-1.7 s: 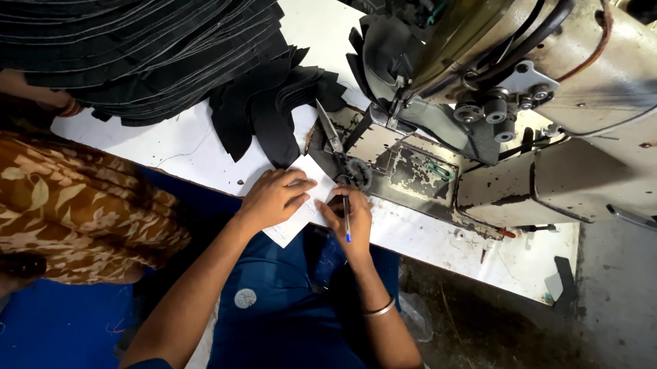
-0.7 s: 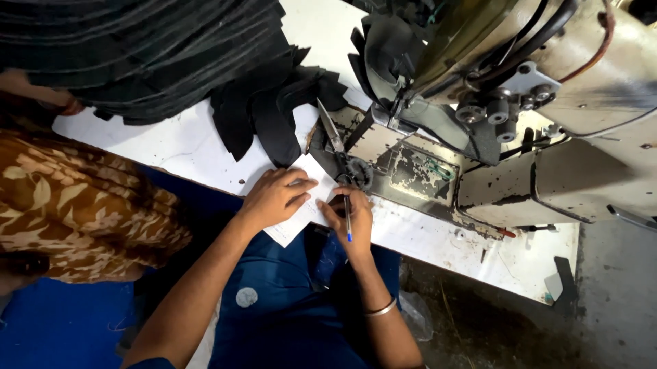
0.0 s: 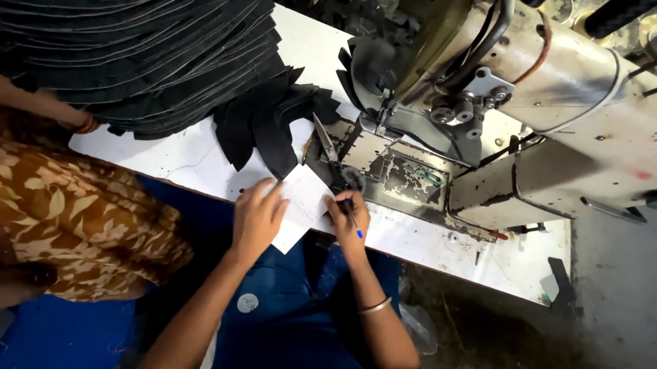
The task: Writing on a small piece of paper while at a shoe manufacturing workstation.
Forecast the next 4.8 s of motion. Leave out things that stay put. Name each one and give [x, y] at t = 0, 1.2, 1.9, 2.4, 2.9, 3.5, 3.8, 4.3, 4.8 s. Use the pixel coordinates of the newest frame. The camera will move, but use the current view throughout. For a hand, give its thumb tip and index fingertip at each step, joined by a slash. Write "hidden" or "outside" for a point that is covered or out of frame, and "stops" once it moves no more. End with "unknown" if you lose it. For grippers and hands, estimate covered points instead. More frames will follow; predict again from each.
blue ballpoint pen: [351, 217] [361, 222] [369, 245] [348, 243] stops
left hand: [289, 205]/[285, 190] [283, 209]/[274, 191] [299, 220]/[311, 202] stops
right hand: [328, 198]/[337, 201] [337, 201]/[351, 195] [349, 220]/[343, 217] [323, 235]/[325, 231] stops

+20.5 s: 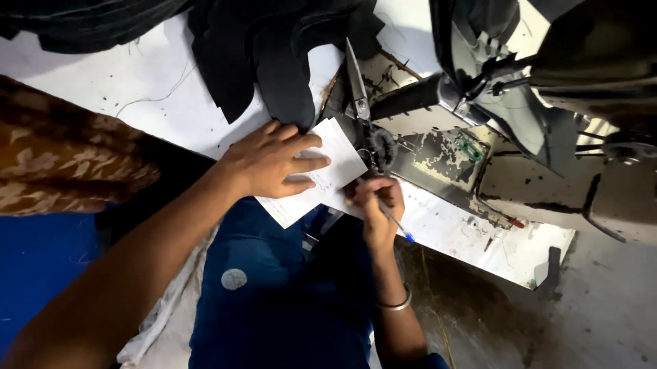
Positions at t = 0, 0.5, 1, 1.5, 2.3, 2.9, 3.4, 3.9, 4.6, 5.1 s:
small folded white paper: [310, 172] [358, 276] [411, 352] outside [405, 335] [406, 343] [402, 361] [385, 360] outside hidden
blue ballpoint pen: [390, 214] [382, 204] [373, 195] [373, 193] [372, 192] [372, 192] [374, 194] [377, 199] [399, 207] [393, 204]
left hand: [309, 187]/[327, 164] [307, 189]/[326, 167] [307, 190]/[322, 171] [312, 214]/[329, 194] [321, 210]/[327, 178] [321, 218]/[321, 184] [328, 215]/[328, 179] [304, 206]/[294, 196] [190, 195]/[187, 192] [78, 196]/[84, 191]
right hand: [367, 189]/[370, 184] [350, 177]/[363, 166] [347, 176]/[359, 163] [350, 177]/[363, 165] [349, 175]/[362, 163] [350, 174]/[362, 162] [351, 176]/[363, 165] [352, 182]/[365, 170] [366, 188]/[372, 181] [362, 182]/[368, 177]

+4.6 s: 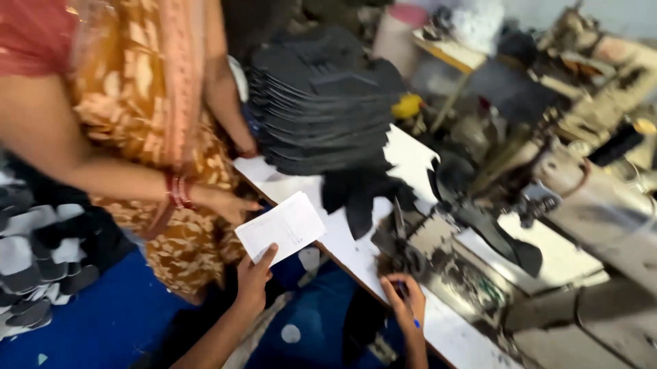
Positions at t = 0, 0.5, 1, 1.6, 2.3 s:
small folded white paper: [280, 229] [109, 146] stops
blue ballpoint pen: [409, 304] [404, 301] [413, 285] [348, 263] [328, 264]
left hand: [275, 248]/[271, 250] [230, 227]/[229, 229] [257, 212]/[260, 201] [303, 252]/[311, 242] [296, 267]/[304, 264]
right hand: [384, 282]/[388, 281] [381, 277]/[386, 278] [403, 265]/[393, 260] [339, 256]/[335, 253] [315, 267]/[313, 263]

